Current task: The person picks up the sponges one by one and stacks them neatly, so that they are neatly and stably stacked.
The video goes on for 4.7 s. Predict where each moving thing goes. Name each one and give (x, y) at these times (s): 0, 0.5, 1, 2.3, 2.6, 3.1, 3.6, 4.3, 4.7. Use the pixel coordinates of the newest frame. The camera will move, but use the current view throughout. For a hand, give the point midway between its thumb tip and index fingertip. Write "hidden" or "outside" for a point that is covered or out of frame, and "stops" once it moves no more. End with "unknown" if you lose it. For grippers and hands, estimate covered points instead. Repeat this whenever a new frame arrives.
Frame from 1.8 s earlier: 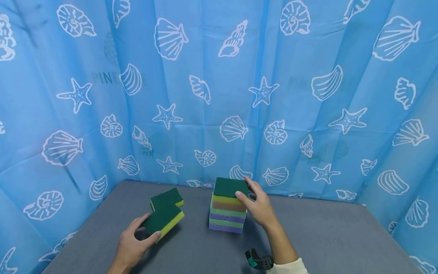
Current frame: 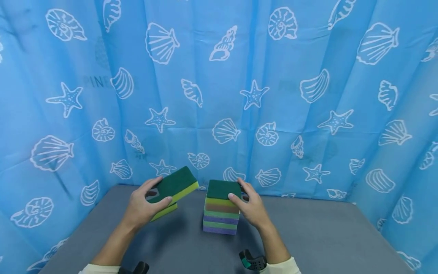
yellow sponge with green scouring top: (177, 186) (189, 182) (197, 179) (216, 177) (220, 179) (224, 183) stops
left hand: (172, 187) (183, 183) (191, 180) (209, 175) (212, 177) (218, 178) (218, 179) unknown

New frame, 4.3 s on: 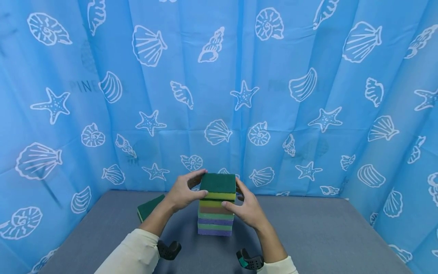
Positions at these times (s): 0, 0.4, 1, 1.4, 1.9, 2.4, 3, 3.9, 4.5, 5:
right hand: (233, 188) (233, 187) (237, 179) stops

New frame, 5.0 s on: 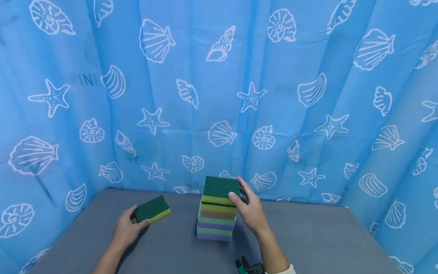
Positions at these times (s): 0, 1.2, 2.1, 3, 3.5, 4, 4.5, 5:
yellow sponge with green scouring top: (153, 211) (152, 206) (155, 198) (162, 181) (171, 176) (185, 172) (197, 174) (211, 176)
left hand: (147, 213) (147, 208) (150, 200) (157, 182) (165, 176) (179, 171) (189, 172) (202, 173)

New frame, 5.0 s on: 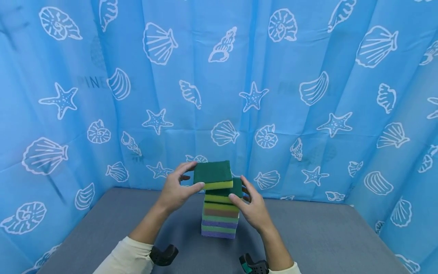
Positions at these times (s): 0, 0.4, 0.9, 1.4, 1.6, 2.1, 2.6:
yellow sponge with green scouring top: (213, 174) (219, 176) (223, 179) stops
left hand: (205, 172) (210, 174) (215, 175) stops

